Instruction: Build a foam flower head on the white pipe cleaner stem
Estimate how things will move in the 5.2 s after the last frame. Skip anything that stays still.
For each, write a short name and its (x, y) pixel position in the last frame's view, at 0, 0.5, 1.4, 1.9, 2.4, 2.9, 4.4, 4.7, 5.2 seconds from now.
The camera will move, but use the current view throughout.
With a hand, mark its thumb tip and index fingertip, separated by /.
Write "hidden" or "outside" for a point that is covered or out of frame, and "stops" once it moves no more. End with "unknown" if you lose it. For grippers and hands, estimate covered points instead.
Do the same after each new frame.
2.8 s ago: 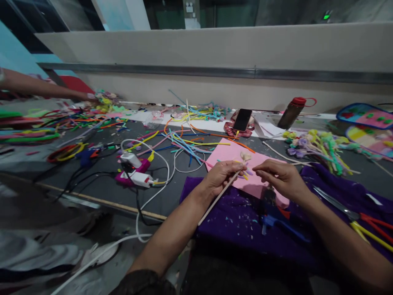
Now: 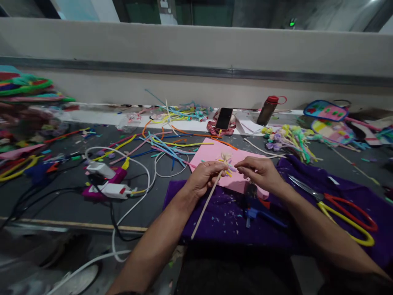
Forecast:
white pipe cleaner flower stem: (210, 195) (209, 198) (218, 194) (220, 186) (225, 184) (229, 190) (226, 191) (229, 188) (229, 188)
left hand: (227, 166)/(227, 169) (232, 176)/(232, 181) (227, 165)/(230, 169) (220, 158)/(224, 160) (217, 156)/(221, 159) (217, 156)/(219, 167) (224, 162)/(226, 159) (214, 154)/(211, 165) (222, 160)/(222, 164)
right hand: (240, 170)/(234, 169) (240, 177)/(234, 156) (243, 169)/(235, 166) (228, 162)/(227, 169) (220, 162)/(223, 169) (226, 162)/(226, 169) (224, 163)/(223, 170) (229, 159)/(225, 164) (229, 160)/(227, 167)

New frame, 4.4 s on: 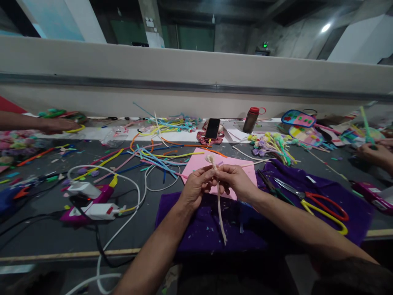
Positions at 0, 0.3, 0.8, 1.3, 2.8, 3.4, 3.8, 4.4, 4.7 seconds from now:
white pipe cleaner flower stem: (219, 199) (221, 197) (222, 197) (227, 197) (232, 201) (222, 202) (223, 203) (208, 197) (217, 212)
blue hot glue gun: (246, 216) (246, 216) (246, 216) (246, 216) (246, 216) (246, 216) (246, 216) (247, 207) (248, 207)
left hand: (215, 171)/(217, 169) (206, 165)/(203, 176) (213, 170)/(214, 174) (211, 175)/(209, 174) (220, 175)/(221, 174) (216, 174)/(218, 173) (216, 172)/(217, 173) (214, 169)/(216, 169) (230, 183)/(229, 185)
right hand: (216, 173)/(215, 179) (220, 169)/(216, 173) (220, 170)/(218, 176) (223, 171)/(220, 177) (224, 175)/(225, 182) (215, 177)/(217, 185) (214, 179)/(215, 185) (258, 216)/(254, 203) (256, 219)/(253, 205)

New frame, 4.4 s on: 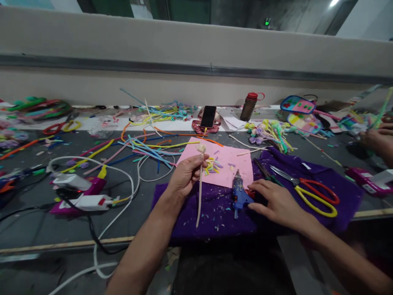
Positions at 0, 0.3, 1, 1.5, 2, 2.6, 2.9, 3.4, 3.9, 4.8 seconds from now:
white pipe cleaner flower stem: (200, 187) (211, 200) (211, 195) (211, 197) (210, 197) (210, 197) (210, 197) (210, 197) (188, 183) (188, 184)
blue hot glue gun: (241, 195) (242, 194) (269, 178) (252, 178) (250, 177) (249, 177) (248, 180) (247, 180) (246, 195) (243, 199)
left hand: (206, 158)/(209, 158) (223, 172)/(223, 174) (219, 167)/(222, 168) (220, 167)/(223, 170) (220, 168)/(223, 170) (221, 167)/(222, 170) (220, 167)/(221, 170) (220, 167)/(220, 172) (193, 152)/(196, 153) (189, 151)/(194, 153)
right hand: (251, 203)/(248, 191) (249, 206)/(246, 192) (269, 190)/(260, 185) (254, 189)/(242, 194) (252, 188)/(250, 205) (250, 187)/(250, 206) (250, 191)/(250, 209) (249, 192)/(248, 207) (254, 205)/(250, 192) (205, 185)/(205, 187)

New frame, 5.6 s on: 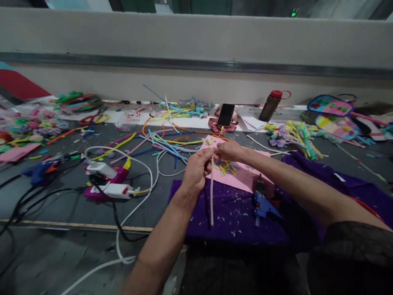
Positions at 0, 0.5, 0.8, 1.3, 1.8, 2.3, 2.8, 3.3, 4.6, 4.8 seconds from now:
white pipe cleaner flower stem: (212, 182) (215, 187) (218, 190) (226, 196) (226, 200) (224, 200) (225, 202) (221, 202) (205, 200) (206, 200)
left hand: (215, 150)/(217, 152) (218, 152)/(221, 154) (225, 157)/(227, 158) (231, 161)/(233, 162) (233, 163)/(235, 168) (234, 163)/(234, 169) (237, 165)/(237, 172) (235, 165)/(235, 169) (239, 174)/(241, 180) (239, 174)/(241, 180)
right hand: (220, 156)/(220, 155) (230, 151)/(224, 149) (238, 159)/(236, 158) (240, 164)/(237, 163) (240, 164)/(236, 164) (239, 165)/(237, 166) (242, 165)/(241, 165) (243, 162)/(240, 160) (251, 166)/(248, 167) (251, 166)/(248, 167)

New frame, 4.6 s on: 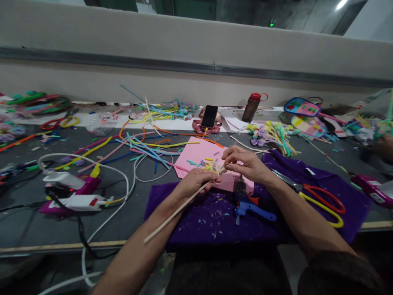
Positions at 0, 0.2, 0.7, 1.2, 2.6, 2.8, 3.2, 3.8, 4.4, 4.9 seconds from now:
white pipe cleaner flower stem: (183, 206) (183, 205) (183, 207) (184, 206) (184, 204) (195, 197) (193, 199) (193, 200) (200, 198) (191, 199)
left hand: (218, 176)/(220, 182) (218, 176)/(220, 182) (218, 177)/(221, 184) (218, 177)/(221, 183) (217, 172)/(220, 178) (212, 166)/(217, 171) (210, 167)/(211, 174) (215, 170)/(214, 178) (205, 162)/(208, 164) (202, 160)/(203, 162)
right hand: (227, 167)/(225, 169) (228, 168)/(225, 169) (226, 169)/(224, 170) (226, 169)/(223, 170) (233, 158)/(225, 154) (235, 153)/(228, 149) (228, 160)/(222, 155) (225, 173)/(217, 155) (212, 175)/(212, 175) (211, 171)/(213, 172)

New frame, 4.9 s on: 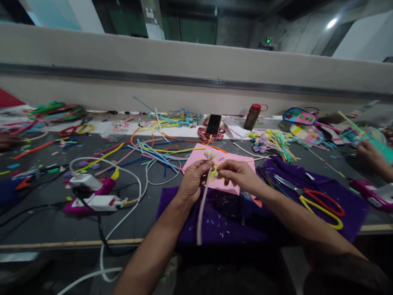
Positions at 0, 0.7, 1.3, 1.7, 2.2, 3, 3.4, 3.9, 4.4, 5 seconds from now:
white pipe cleaner flower stem: (203, 198) (204, 197) (212, 191) (209, 194) (208, 195) (216, 205) (216, 204) (216, 206) stops
left hand: (213, 164)/(213, 166) (214, 164)/(212, 165) (214, 164)/(212, 166) (212, 162)/(211, 165) (212, 162)/(210, 166) (221, 170)/(222, 177) (218, 168)/(217, 175) (219, 169)/(219, 175) (220, 168)/(220, 175) (223, 170)/(223, 177)
right hand: (221, 173)/(221, 174) (234, 161)/(231, 159) (234, 164)/(228, 163) (213, 165)/(213, 165) (217, 161)/(216, 161) (223, 173)/(222, 172) (226, 172)/(223, 171) (227, 174)/(224, 174) (228, 164)/(224, 168) (226, 172)/(226, 173)

